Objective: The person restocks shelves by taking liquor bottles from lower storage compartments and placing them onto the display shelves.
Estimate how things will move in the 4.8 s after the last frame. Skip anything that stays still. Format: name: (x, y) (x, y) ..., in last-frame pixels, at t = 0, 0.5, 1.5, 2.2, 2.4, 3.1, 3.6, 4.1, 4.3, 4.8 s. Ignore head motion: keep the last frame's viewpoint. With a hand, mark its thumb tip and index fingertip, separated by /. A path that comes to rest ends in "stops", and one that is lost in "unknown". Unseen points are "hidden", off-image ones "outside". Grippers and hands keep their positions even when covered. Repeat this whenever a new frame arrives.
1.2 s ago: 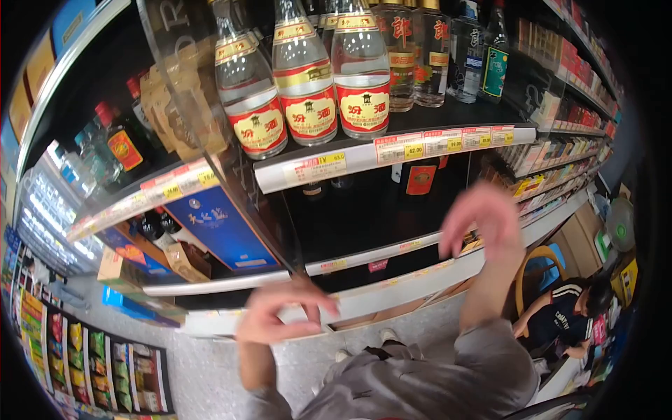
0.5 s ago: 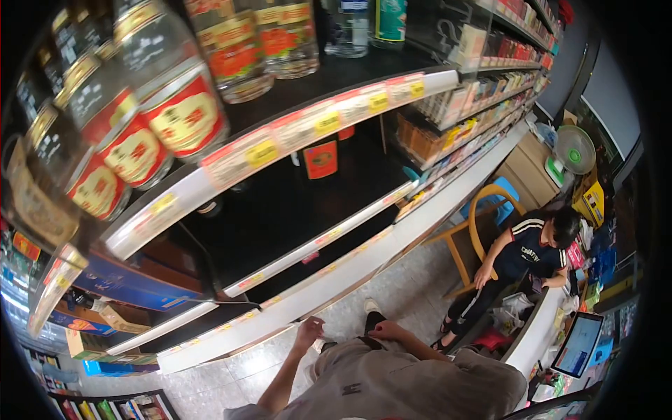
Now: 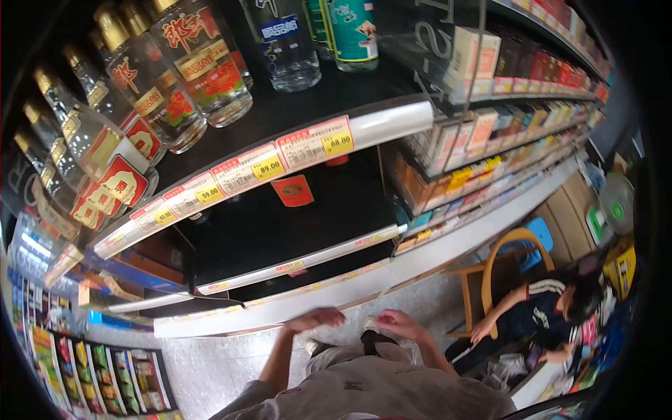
dark liquor bottle with red cap and red label: (292, 189) (294, 190) (269, 222) (211, 356) (205, 371) (199, 335) (199, 306) (210, 300) stops
left hand: (331, 322)/(340, 317) (284, 172)/(275, 159) (256, 242)/(241, 226) (175, 384)/(176, 381) (180, 392)/(176, 378) (197, 346)/(186, 332) (195, 318)/(183, 304) (200, 310)/(193, 297) (202, 308)/(194, 296) (205, 305)/(199, 290)
right hand: (377, 325)/(376, 322) (301, 205)/(308, 166) (296, 217)/(285, 194) (230, 328)/(213, 311) (225, 358)/(208, 342) (214, 333)/(204, 319) (211, 309)/(211, 288) (224, 303)/(234, 287) (222, 305)/(229, 290) (217, 307)/(222, 291)

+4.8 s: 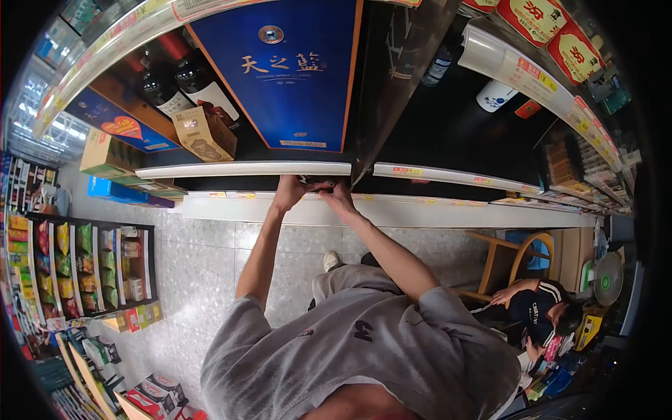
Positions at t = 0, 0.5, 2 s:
dark liquor bottle with red cap and red label: (317, 183) (328, 184) (331, 182)
left hand: (320, 186)/(318, 165) (336, 184)/(331, 165) (336, 180)/(331, 162)
right hand: (320, 191)/(331, 172) (322, 197)/(337, 181) (310, 228)/(327, 206)

